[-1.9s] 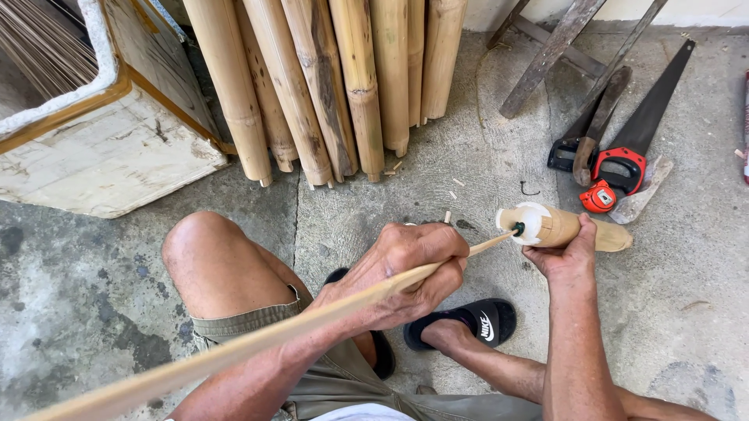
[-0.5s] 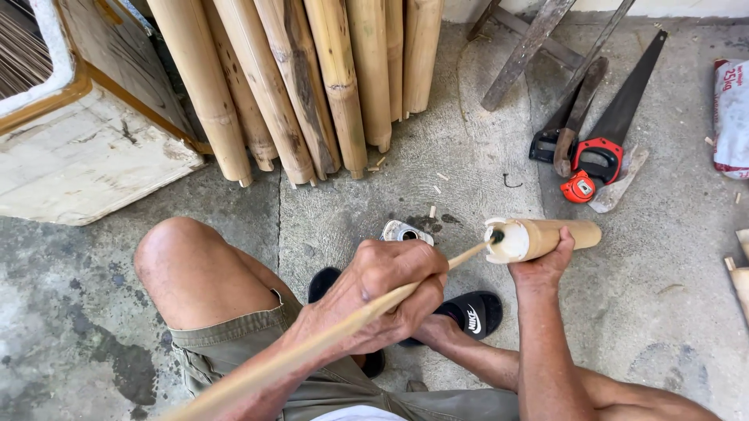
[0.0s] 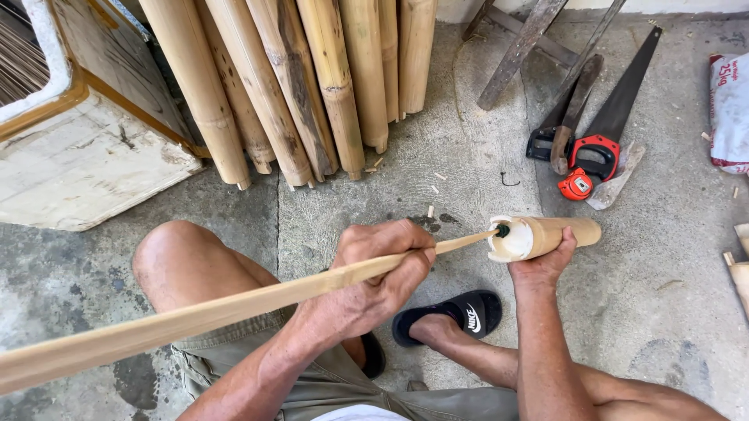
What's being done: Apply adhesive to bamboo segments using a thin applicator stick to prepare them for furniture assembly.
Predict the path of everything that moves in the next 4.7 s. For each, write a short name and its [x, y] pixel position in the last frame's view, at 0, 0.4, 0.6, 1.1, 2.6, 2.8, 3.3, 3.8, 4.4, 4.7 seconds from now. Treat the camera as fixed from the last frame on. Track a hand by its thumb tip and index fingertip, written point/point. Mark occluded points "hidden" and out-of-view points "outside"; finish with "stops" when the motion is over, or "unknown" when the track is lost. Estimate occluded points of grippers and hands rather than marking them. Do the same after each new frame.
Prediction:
thin bamboo applicator stick with green tip: [334, 278] [298, 233] [291, 239] [314, 247] [206, 266] [202, 268] [299, 255] [318, 252] [292, 262] [274, 263]
notched bamboo segment: [547, 236] [548, 234] [539, 239] [550, 245] [544, 222] [549, 227] [552, 231] [545, 246] [530, 242] [525, 243]
left hand: [418, 251]/[426, 253] [402, 229]/[409, 237] [389, 235]/[396, 243] [417, 246]/[421, 253] [336, 224]/[346, 226] [315, 226]/[323, 228] [360, 244]/[364, 245] [378, 245]/[378, 241] [350, 247]/[354, 248] [338, 250]/[341, 251]
right hand: [571, 230]/[545, 215] [574, 235]/[546, 217] [578, 238]/[545, 220] [577, 246]/[544, 224] [577, 227]/[547, 203] [577, 221]/[544, 210] [589, 224]/[553, 211] [558, 230]/[541, 228] [541, 221]/[525, 233] [533, 223]/[518, 236]

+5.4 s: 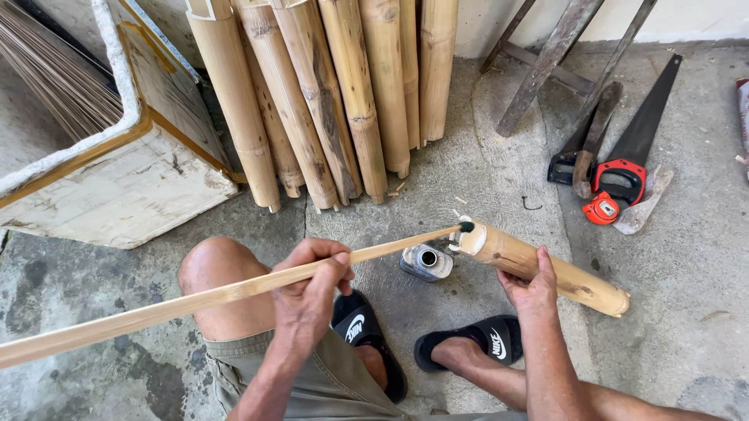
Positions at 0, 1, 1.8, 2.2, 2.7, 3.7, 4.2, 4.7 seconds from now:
thin bamboo applicator stick with green tip: [252, 287] [306, 320] [253, 326] [236, 317] [240, 284] [272, 264] [252, 256] [222, 265]
notched bamboo segment: [542, 268] [548, 262] [558, 243] [561, 236] [561, 240] [572, 242] stops
left hand: [336, 255]/[345, 255] [383, 277]/[386, 278] [329, 286]/[337, 280] [322, 278]/[331, 273] [343, 244]/[353, 239] [373, 235]/[382, 238] [339, 240]/[347, 243] [319, 238]/[328, 238]
right hand: [544, 247]/[530, 260] [558, 242]/[541, 252] [591, 234]/[557, 241] [598, 233]/[558, 233] [601, 238]/[561, 233] [608, 245]/[572, 234] stops

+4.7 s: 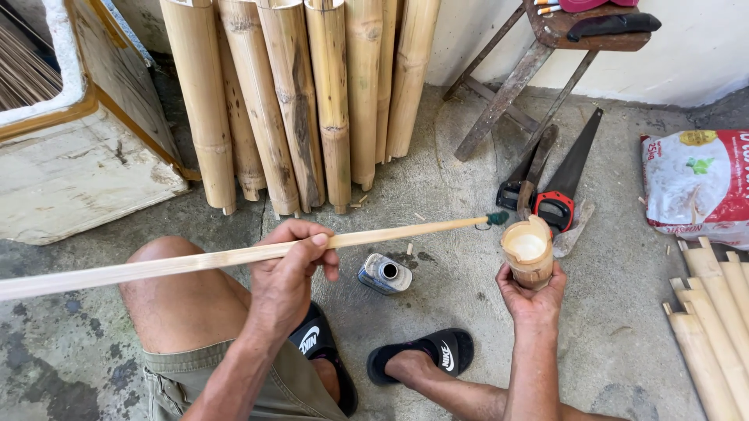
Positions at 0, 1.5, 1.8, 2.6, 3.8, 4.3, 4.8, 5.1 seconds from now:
thin bamboo applicator stick with green tip: [211, 261] [183, 267] [184, 275] [199, 271] [300, 341] [242, 335] [194, 252] [248, 238]
notched bamboo segment: [530, 257] [563, 252] [565, 255] [559, 251] [519, 263] [534, 266] outside [662, 410]
left hand: [317, 238]/[327, 238] [284, 243]/[293, 240] [295, 252]/[303, 249] [306, 259]/[314, 260] [399, 313]/[401, 311] [357, 294]/[364, 297] [247, 230]/[252, 225] [287, 225]/[292, 218]
right hand: [556, 260]/[529, 250] [587, 265]/[574, 236] [585, 261]/[557, 240] [570, 258]/[550, 236] [556, 247]/[533, 238] [572, 254]/[553, 244] outside [640, 392]/[616, 381]

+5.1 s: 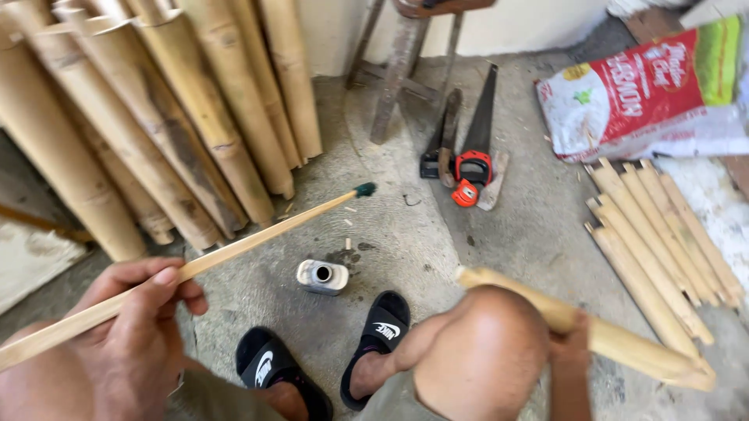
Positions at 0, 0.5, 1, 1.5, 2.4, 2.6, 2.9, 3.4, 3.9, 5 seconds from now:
thin bamboo applicator stick with green tip: [117, 305] [188, 274] [192, 280] [105, 313] outside outside outside outside outside outside
notched bamboo segment: [585, 331] [550, 344] [584, 254] stops
notched bamboo segment: [58, 152] [58, 152] [58, 152] [58, 152] [58, 152] [58, 152] [58, 152] [46, 161] [67, 182] [327, 97]
left hand: [165, 276]/[169, 267] [208, 260]/[214, 258] [208, 268]/[215, 267] [137, 289]/[143, 285] [74, 303]/[92, 304] [80, 305]/[96, 307] [81, 309]/[95, 311] [63, 329]/[73, 334] [44, 350]/[53, 352] [59, 327]/[77, 328]
right hand: [584, 314]/[564, 310] [553, 349]/[538, 345] [563, 312]/[557, 311] [558, 320]/[553, 319] [315, 138]/[321, 115] [228, 138]/[236, 107] [112, 127]/[117, 84] [11, 102]/outside [14, 147]/[64, 88] [334, 74]/[336, 11]

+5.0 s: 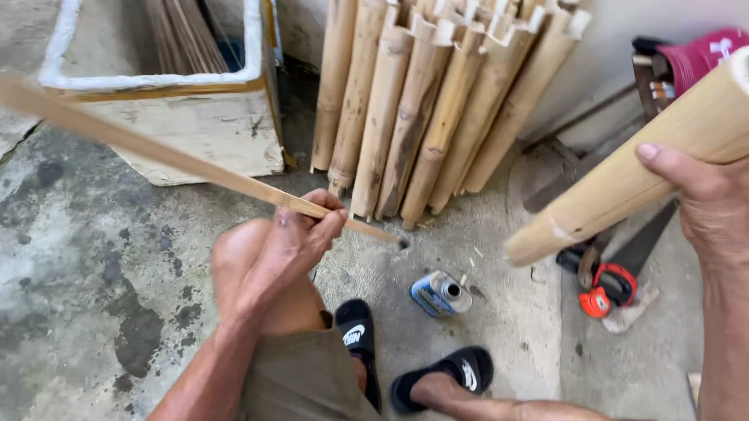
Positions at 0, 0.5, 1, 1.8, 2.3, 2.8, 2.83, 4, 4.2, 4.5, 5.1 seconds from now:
thin bamboo applicator stick with green tip: [275, 195] [414, 219] [460, 254] [421, 245] [399, 246] [307, 217] [306, 214] [577, 324] [585, 322] [597, 332] [594, 328]
notched bamboo segment: [638, 164] [588, 274] [564, 306] [563, 314] [559, 313] [558, 312] [559, 312] [589, 346] [593, 345] [587, 334] [587, 334]
left hand: [340, 215]/[343, 222] [448, 243]/[446, 245] [464, 264]/[458, 266] [461, 254]/[461, 253] [448, 255]/[447, 257] [385, 236]/[392, 238] [383, 234]/[390, 235] [585, 327]/[597, 314] [593, 320]/[600, 309] [578, 325]/[586, 311] [579, 323]/[585, 307]
right hand: [654, 150]/[681, 108] [570, 295]/[612, 257] [552, 315]/[588, 279] [544, 325]/[564, 282] [536, 326]/[553, 285] [536, 325]/[557, 284] [536, 325]/[557, 284] [574, 354]/[594, 311] [574, 350]/[595, 310] [568, 347]/[587, 305] [565, 343]/[583, 301]

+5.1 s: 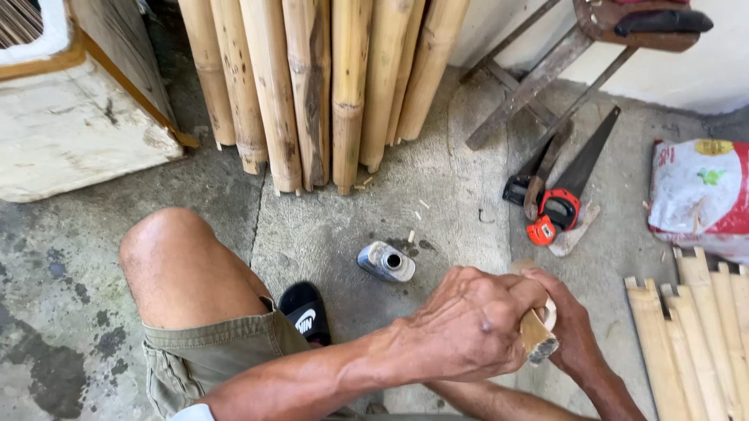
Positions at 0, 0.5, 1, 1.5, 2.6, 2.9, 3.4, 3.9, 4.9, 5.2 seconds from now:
thin bamboo applicator stick with green tip: [535, 333] [533, 352] [419, 273] [459, 316] [459, 365] [483, 305] [391, 273] [502, 357] [393, 112] [224, 170]
notched bamboo segment: [538, 295] [532, 293] [519, 300] [533, 289] [527, 293] [538, 288] [543, 289] [534, 287] [543, 246] [533, 237]
left hand: [519, 328]/[524, 307] [514, 336]/[528, 319] [479, 309]/[470, 308] [494, 312]/[500, 305] [495, 351]/[497, 331] [512, 305]/[510, 300] [460, 286]/[467, 283] [529, 328]/[525, 320] [439, 115]/[444, 136] [279, 148]/[297, 160]
right hand: [514, 318]/[530, 270] [508, 320]/[529, 268] [502, 315]/[521, 268] [505, 310]/[534, 262] [505, 314]/[528, 265] [510, 307]/[536, 261] [511, 306]/[544, 261] [509, 306]/[537, 262] [515, 272]/[551, 238] [510, 265]/[541, 237]

